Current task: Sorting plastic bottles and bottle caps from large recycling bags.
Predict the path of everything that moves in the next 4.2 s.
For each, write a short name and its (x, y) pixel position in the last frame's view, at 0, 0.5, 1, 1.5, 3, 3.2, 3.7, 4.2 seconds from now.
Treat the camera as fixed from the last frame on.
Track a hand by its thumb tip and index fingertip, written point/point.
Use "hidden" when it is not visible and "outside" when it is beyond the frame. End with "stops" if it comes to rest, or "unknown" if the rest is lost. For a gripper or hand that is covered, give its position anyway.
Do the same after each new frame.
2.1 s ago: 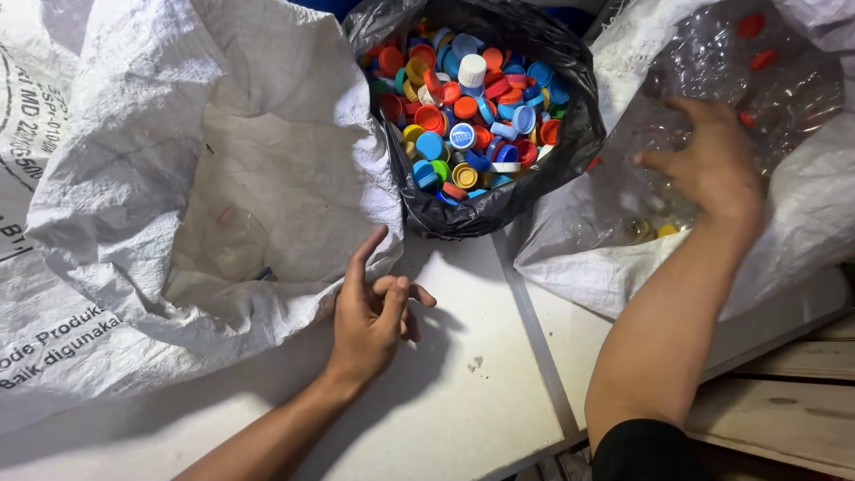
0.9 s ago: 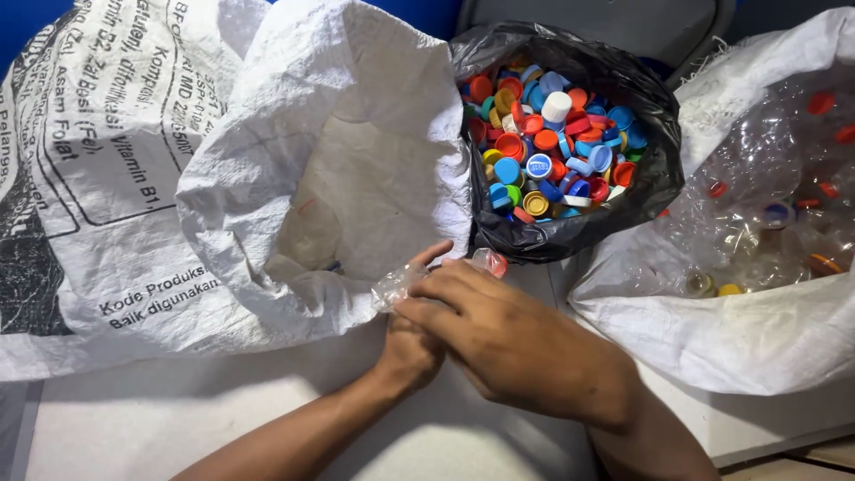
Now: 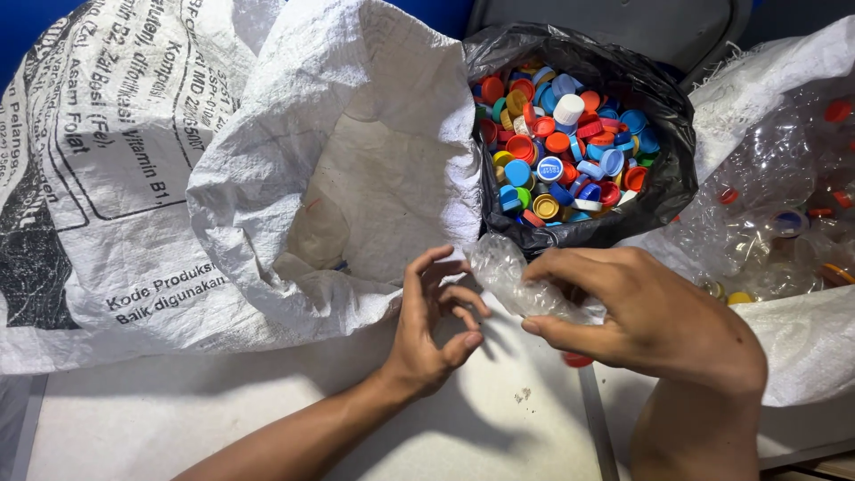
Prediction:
crushed clear bottle with red neck ring: (518, 285) (503, 290) (494, 358) (493, 341) (331, 191) stops
red bottle cap: (577, 357) (544, 258) (500, 294) (503, 301) hidden hidden hidden hidden
left hand: (484, 334)/(452, 257) (495, 327)/(482, 297) (508, 347)/(497, 321) (497, 344)/(499, 322) (461, 289)/(449, 243) (461, 289)/(453, 246) (458, 291)/(456, 282) (463, 293)/(463, 281)
right hand: (533, 330)/(529, 281) (522, 288)/(514, 235) (463, 295)/(510, 285) (503, 314)/(497, 300) (504, 267)/(500, 207) (616, 235)/(633, 182) (660, 236)/(679, 211) (693, 236)/(698, 204)

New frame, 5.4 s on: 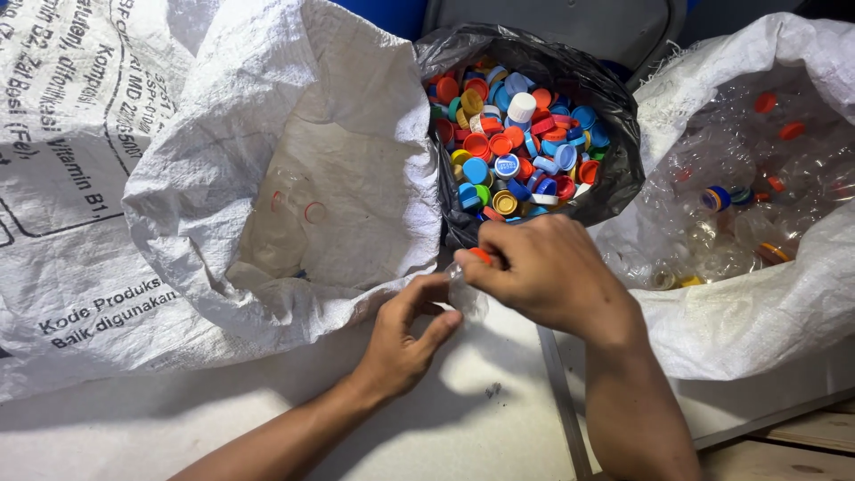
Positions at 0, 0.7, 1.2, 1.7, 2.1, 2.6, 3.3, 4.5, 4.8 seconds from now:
small crumpled clear bottle: (466, 297) (444, 324) (446, 318) (496, 308) (326, 206) stops
orange-red bottle cap: (480, 257) (449, 272) hidden hidden hidden hidden hidden hidden hidden
small clear bottle with gold neck ring: (633, 265) (633, 265) (633, 265) (633, 265) (633, 265) (633, 265) (656, 222) (452, 330) (442, 323)
gold bottle cap: (663, 277) (663, 277) (663, 277) (663, 277) (663, 277) (663, 277) hidden hidden (469, 282)
left hand: (464, 323)/(452, 279) (432, 313)/(450, 312) (431, 304)/(436, 319) (425, 291)/(436, 256) (430, 293)/(430, 250) (434, 296)/(431, 251) (435, 295)/(430, 250) (452, 331)/(459, 297) (464, 337)/(457, 294)
right hand: (462, 257)/(504, 264) (451, 286)/(442, 268) (532, 183)/(536, 132) (474, 305)/(478, 269) (505, 254)/(509, 216) (600, 277)/(603, 239) (656, 217)/(668, 197) (447, 304)/(491, 289) (439, 291)/(478, 281)

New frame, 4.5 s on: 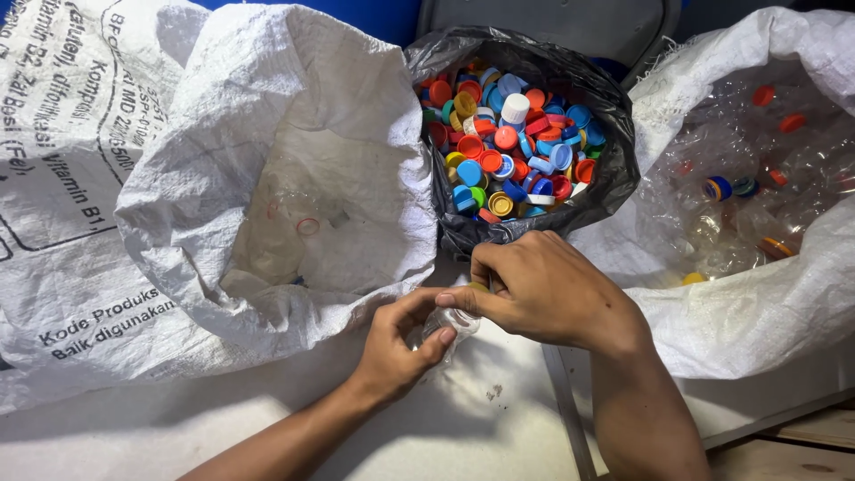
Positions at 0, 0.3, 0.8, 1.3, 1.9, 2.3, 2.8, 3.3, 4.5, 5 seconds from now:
small clear bottle with gold neck ring: (450, 329) (441, 322) (440, 326) (442, 330) (446, 328) (448, 323) (478, 313) (324, 262) stops
gold bottle cap: hidden (466, 280) (450, 289) (459, 288) (474, 281) (529, 121) stops
clear bottle with orange neck ring: (703, 230) (703, 230) (703, 230) (703, 230) (703, 230) (703, 230) (703, 230) (703, 230) (732, 181) (528, 219)
wide dark blue bottle cap: (717, 188) (717, 188) (717, 188) (717, 188) (717, 188) (717, 188) (717, 188) (717, 188) (763, 110) (557, 145)
left hand: (450, 330)/(457, 296) (462, 335)/(455, 293) (455, 328)/(459, 297) (457, 332)/(460, 299) (460, 334)/(463, 304) (459, 335)/(461, 303) (427, 309)/(435, 259) (441, 297)/(428, 251) (440, 296)/(433, 255) (472, 332)/(442, 251)
right hand: (444, 302)/(487, 287) (436, 290)/(475, 279) (477, 305)/(449, 291) (456, 302)/(459, 273) (485, 304)/(465, 285) (532, 170)/(540, 125) (492, 311)/(490, 280) (505, 229)/(497, 192) (714, 145)/(792, 82) (541, 186)/(553, 126)

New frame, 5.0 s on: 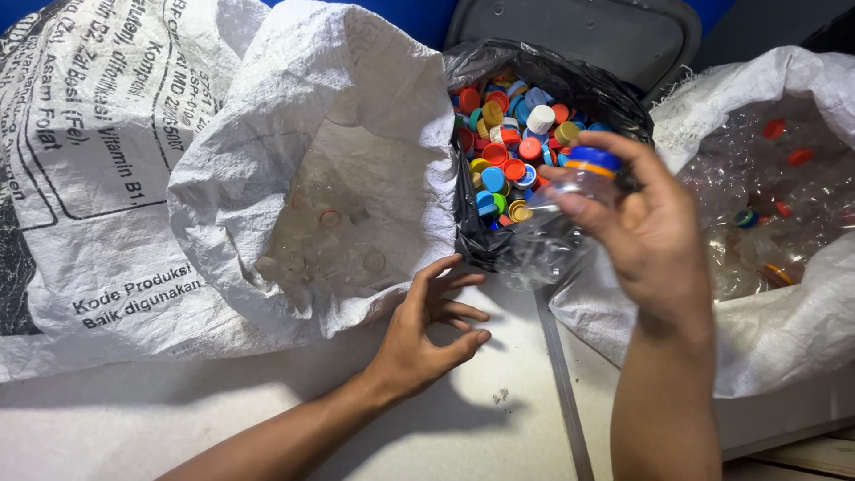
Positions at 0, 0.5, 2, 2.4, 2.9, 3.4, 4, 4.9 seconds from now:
clear bottle with orange neck ring: (554, 230) (489, 248) (482, 297) (482, 294) (493, 300) (462, 236) (343, 243) (343, 243)
wide dark blue bottle cap: (593, 159) (543, 194) (562, 256) (653, 253) (465, 149) stops
left hand: (483, 339)/(457, 256) (487, 344)/(447, 254) (449, 324)/(488, 320) (424, 299)/(474, 335) (431, 301)/(478, 334) (441, 287)/(448, 253) (411, 272)/(453, 265) (466, 317)/(473, 302)
right hand: (568, 198)/(582, 141) (543, 203)/(528, 167) (516, 248)/(527, 230) (590, 248)/(585, 228) (576, 230)/(579, 172) (538, 268)/(551, 175) (652, 223)/(692, 183) (682, 217)/(736, 141)

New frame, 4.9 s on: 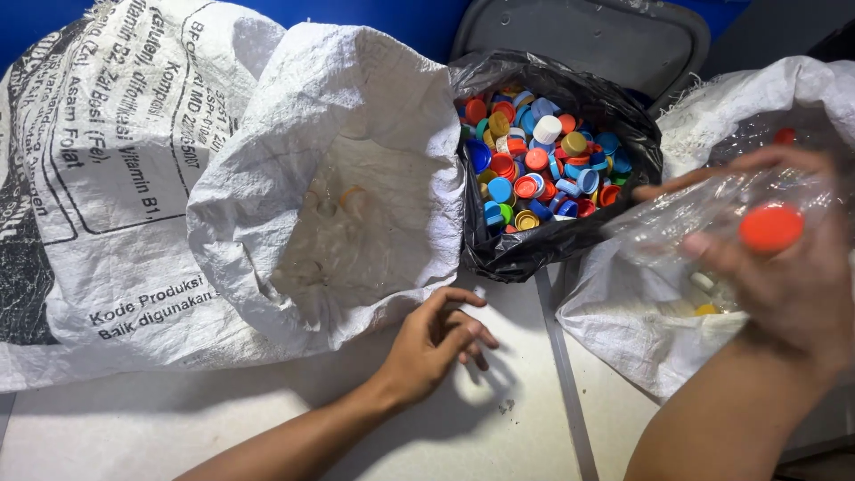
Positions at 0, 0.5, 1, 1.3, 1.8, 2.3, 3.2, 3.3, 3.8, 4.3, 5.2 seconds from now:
crumpled clear plastic bottle: (708, 216) (499, 265) (496, 331) (499, 335) (509, 340) (433, 259) (382, 206) stops
red bottle cap: (771, 227) (474, 237) (518, 277) (530, 281) (549, 287) hidden hidden hidden hidden hidden hidden
flattened clear bottle with green neck ring: hidden (709, 250) (709, 250) (709, 250) (709, 250) hidden hidden hidden (713, 247) (723, 243) (538, 278)
small blue bottle cap: (740, 229) (740, 229) (740, 229) (740, 229) (740, 229) (740, 229) (735, 227) (735, 227) (733, 227) (748, 218) (571, 202)
left hand: (474, 321)/(481, 306) (481, 346)/(466, 279) (492, 370)/(490, 318) (499, 375)/(498, 317) (487, 370)/(491, 325) (438, 297)/(422, 255) (427, 293)/(398, 236) (432, 297)/(398, 237) (441, 307)/(405, 239) (444, 310)/(411, 242) (497, 378)/(456, 261)
right hand: (690, 223)/(744, 148) (475, 290)/(498, 255) (508, 289)/(510, 261) (504, 299)/(532, 282) (562, 293)/(540, 289) (589, 178)/(597, 141) (678, 211)/(707, 192) (650, 225)/(692, 184) (625, 220)/(660, 208) (626, 233)/(645, 212) (507, 347)/(484, 283)

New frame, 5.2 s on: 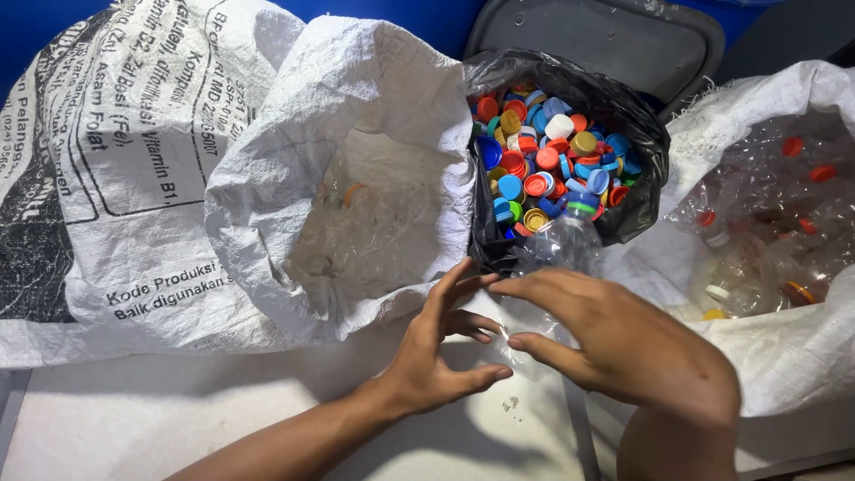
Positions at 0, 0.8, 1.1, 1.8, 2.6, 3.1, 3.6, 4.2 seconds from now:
flattened clear bottle with green neck ring: (548, 278) (550, 330) (550, 330) (552, 331) (562, 303) (560, 297) (549, 288) (523, 267)
small blue bottle cap: (583, 202) (597, 253) (601, 265) (619, 265) hidden hidden hidden (633, 213)
left hand: (505, 377)/(466, 259) (503, 357)/(490, 293) (512, 371)/(498, 301) (504, 383)/(508, 314) (512, 382)/(504, 300) (499, 357)/(501, 312) (456, 309)/(487, 338) (438, 281)/(460, 347)
right hand: (515, 346)/(493, 281) (588, 227)/(630, 188) (628, 246)/(664, 272) (629, 273)/(629, 263) (635, 207)/(669, 246) (650, 200)/(678, 243) (641, 204)/(656, 235) (619, 238)/(640, 205)

